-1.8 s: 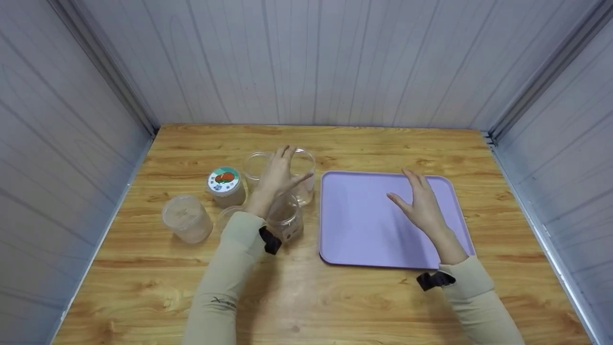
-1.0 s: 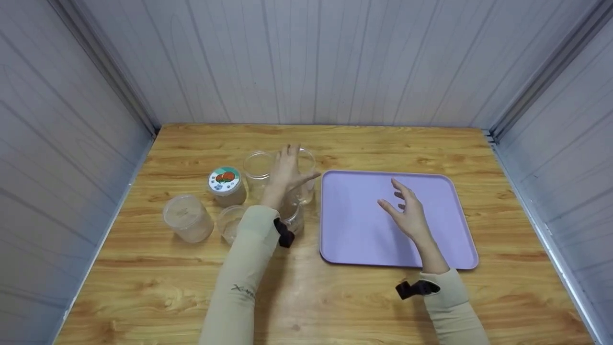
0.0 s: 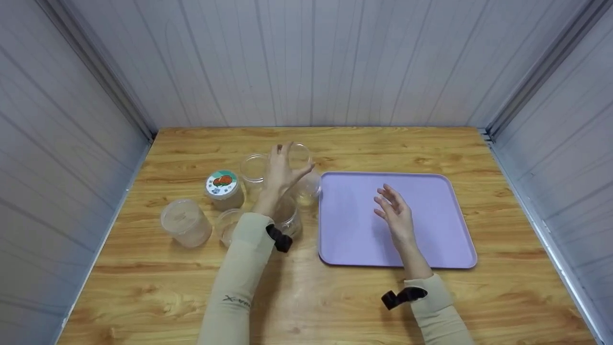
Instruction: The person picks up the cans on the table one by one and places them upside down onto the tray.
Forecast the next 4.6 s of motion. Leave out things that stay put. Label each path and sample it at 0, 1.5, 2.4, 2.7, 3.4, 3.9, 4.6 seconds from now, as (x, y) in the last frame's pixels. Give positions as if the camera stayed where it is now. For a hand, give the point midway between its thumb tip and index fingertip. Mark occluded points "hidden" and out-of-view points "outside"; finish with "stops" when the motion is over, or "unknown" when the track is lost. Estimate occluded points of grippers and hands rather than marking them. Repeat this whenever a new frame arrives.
tall clear plastic jar: (303, 173) (334, 186) (347, 196) (348, 198) (357, 197) (361, 195) (377, 191)
left hand: (300, 151) (309, 167) (313, 182) (314, 184) (315, 184) (307, 182) (297, 189)
right hand: (378, 190) (378, 180) (374, 183) (374, 185) (385, 181) (389, 178) (387, 174)

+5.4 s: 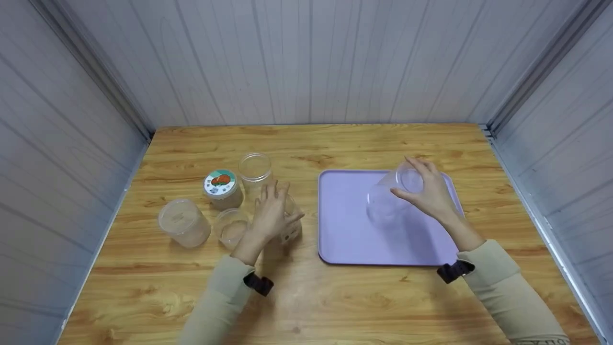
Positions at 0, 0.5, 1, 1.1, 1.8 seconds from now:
tall clear plastic jar: (396, 192) (411, 186) (424, 184) (426, 183) (442, 180)
right hand: (396, 172) (408, 167) (422, 161) (425, 160) (439, 157)

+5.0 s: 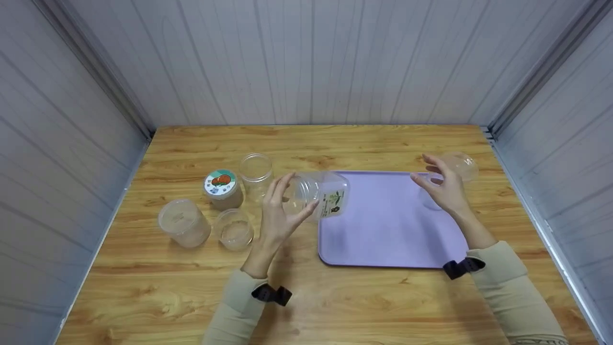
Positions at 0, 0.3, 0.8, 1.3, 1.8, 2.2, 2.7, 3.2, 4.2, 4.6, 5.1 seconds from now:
square clear jar with a label: (317, 196) (321, 194) (329, 196) (338, 199) (347, 202) (351, 204) (353, 205) (355, 204) (365, 199) (372, 196) (383, 193)
left hand: (303, 184) (304, 184) (308, 186) (312, 188) (321, 190) (324, 192) (326, 193) (328, 192) (316, 191) (305, 195) (296, 200)
right hand: (416, 163) (406, 171) (390, 182) (378, 188) (370, 191) (370, 190) (371, 190) (374, 189) (380, 186) (382, 183) (384, 183)

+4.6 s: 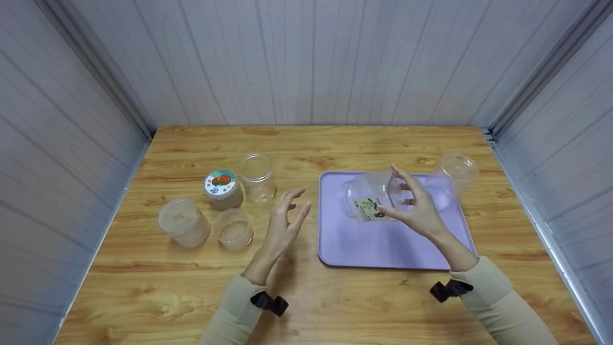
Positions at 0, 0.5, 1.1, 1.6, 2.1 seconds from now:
square clear jar with a label: (372, 196) (383, 194) (389, 194) (392, 194) (394, 191)
left hand: (305, 195) (296, 200) (282, 205) (270, 205) (260, 207)

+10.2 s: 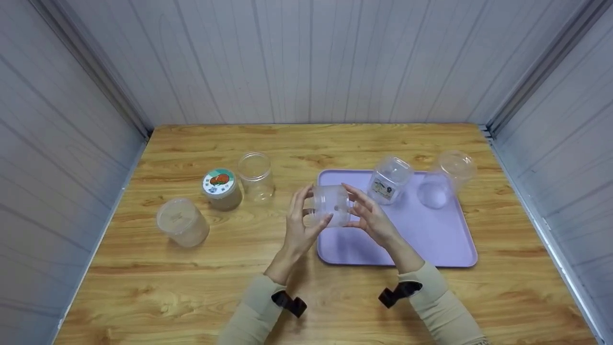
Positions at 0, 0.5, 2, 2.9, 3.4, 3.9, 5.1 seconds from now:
short clear plastic jar: (330, 206) (337, 207) (340, 204) (341, 196) stops
left hand: (319, 198) (325, 197) (324, 196) (304, 188) (297, 185) (288, 178) (270, 164)
right hand: (345, 192) (346, 192) (346, 188) (342, 183) (336, 185) (332, 186) (330, 182)

